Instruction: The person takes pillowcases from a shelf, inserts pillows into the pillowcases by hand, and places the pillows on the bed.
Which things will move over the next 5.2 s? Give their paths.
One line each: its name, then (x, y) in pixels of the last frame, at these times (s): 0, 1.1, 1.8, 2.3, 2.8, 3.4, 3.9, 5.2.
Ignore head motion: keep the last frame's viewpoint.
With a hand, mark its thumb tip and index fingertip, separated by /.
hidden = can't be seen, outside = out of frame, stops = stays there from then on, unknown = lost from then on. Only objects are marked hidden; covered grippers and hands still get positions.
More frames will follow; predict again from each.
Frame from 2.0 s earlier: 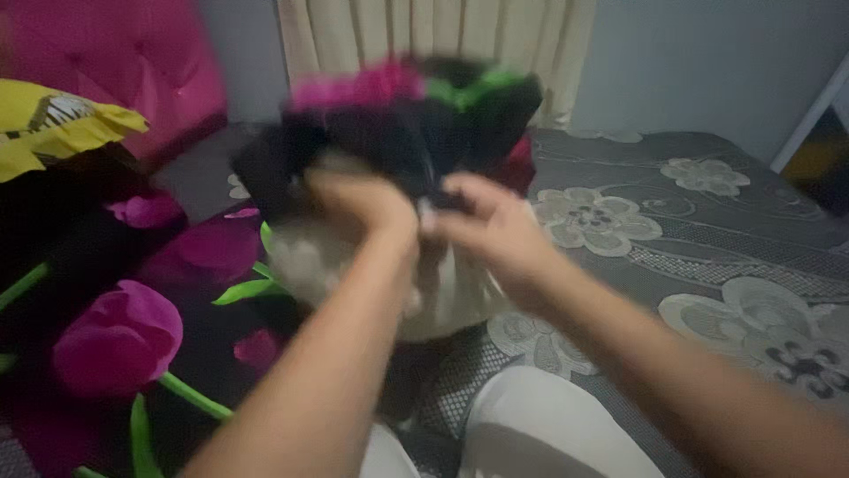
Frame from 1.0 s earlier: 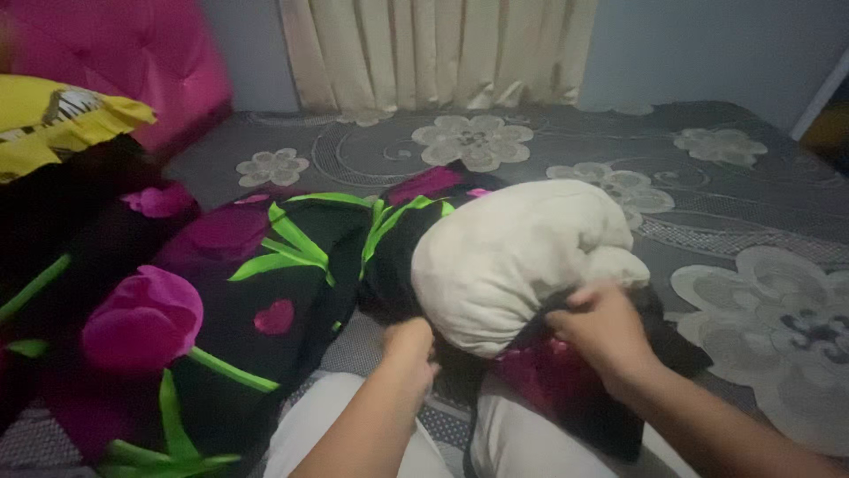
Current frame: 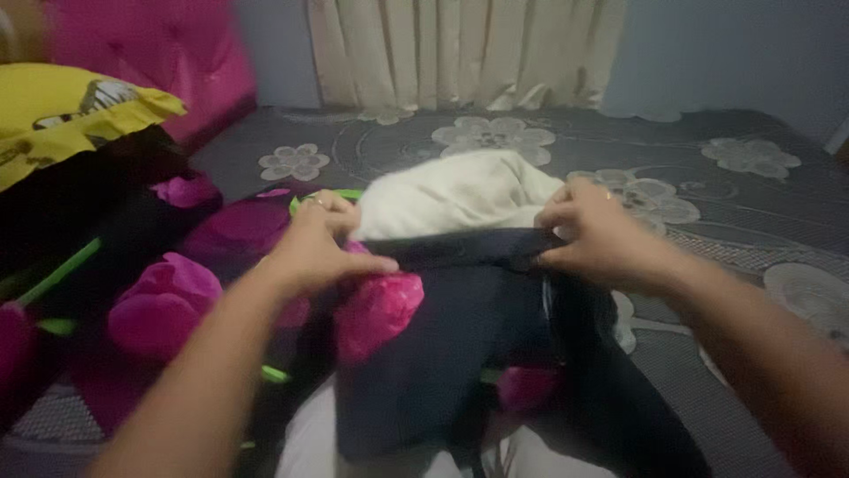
white pillow: (458, 197) (469, 230) (423, 237) (400, 241) (432, 257) (428, 263) (371, 278) (448, 233)
black tulip-print pillowcase: (458, 332) (425, 352) (491, 358) (477, 348) (492, 355) (494, 355) (490, 357) (484, 324)
left hand: (386, 270)/(348, 257) (357, 248)/(363, 245) (462, 205)/(471, 252) (380, 221)/(364, 220) (425, 237)/(388, 205) (395, 205)/(386, 191) (474, 305)/(467, 301) (275, 183)/(275, 106)
right hand: (516, 278)/(529, 247) (503, 328)/(503, 319) (523, 244)/(535, 238) (445, 258)/(444, 244) (441, 181)/(444, 189) (439, 219)/(462, 197) (444, 249)/(436, 227) (649, 193)/(652, 171)

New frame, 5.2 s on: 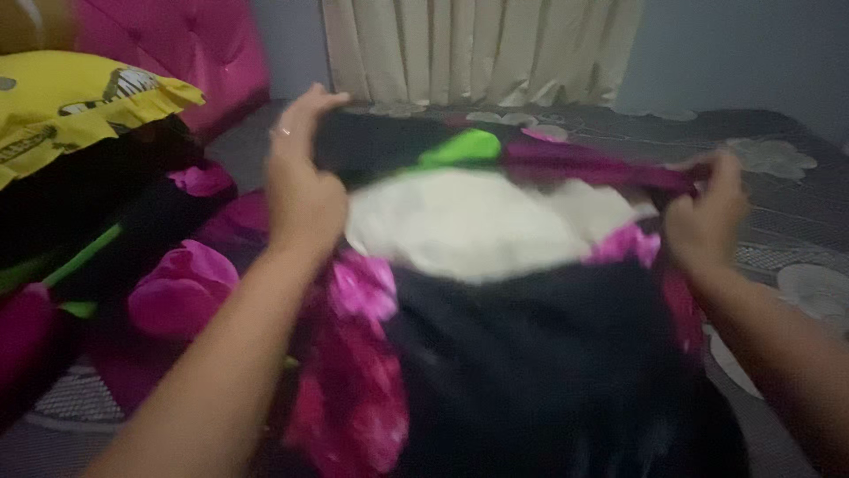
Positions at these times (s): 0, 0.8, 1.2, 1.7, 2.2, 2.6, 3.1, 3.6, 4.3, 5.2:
white pillow: (478, 226) (467, 264) (447, 259) (444, 228) (442, 203) hidden hidden hidden hidden hidden
black tulip-print pillowcase: (511, 319) (481, 331) (474, 330) (492, 318) (547, 273) (565, 173) (530, 323) (528, 301) (470, 282) (466, 216)
left hand: (314, 168)/(318, 93) (380, 144)/(388, 148) (408, 199)/(402, 198) (393, 281)/(395, 292) (476, 264)/(401, 255) (568, 363)/(547, 354) (440, 260)/(399, 250) (382, 229)/(359, 234) (257, 217)/(266, 223) (421, 128)/(430, 135)
right hand: (687, 195)/(692, 172) (430, 345)/(427, 298) (413, 360)/(408, 298) (483, 224)/(497, 239) (585, 152)/(568, 163) (564, 161)/(536, 111) (580, 246)/(596, 229) (690, 252)/(665, 284) (598, 243)/(638, 239) (609, 215)/(636, 227)

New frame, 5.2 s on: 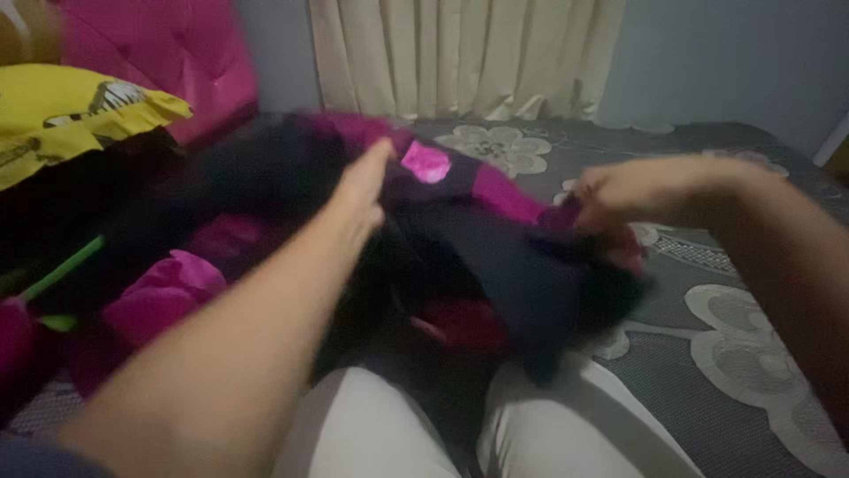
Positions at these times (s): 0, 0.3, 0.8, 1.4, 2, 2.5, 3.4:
black tulip-print pillowcase: (438, 232) (412, 255) (400, 329) (432, 327) (232, 269) (259, 271) (288, 279)
left hand: (392, 146)/(402, 152) (349, 92)/(363, 105) (298, 295)/(238, 264) (360, 321)/(319, 306) (20, 273)/outside (193, 242)/(124, 239) (158, 292)/(122, 338)
right hand: (574, 230)/(601, 241) (444, 195)/(475, 229) (474, 268)/(495, 275) (523, 238)/(503, 252) (346, 205)/(369, 218) (368, 192)/(386, 200) (351, 206)/(379, 223)

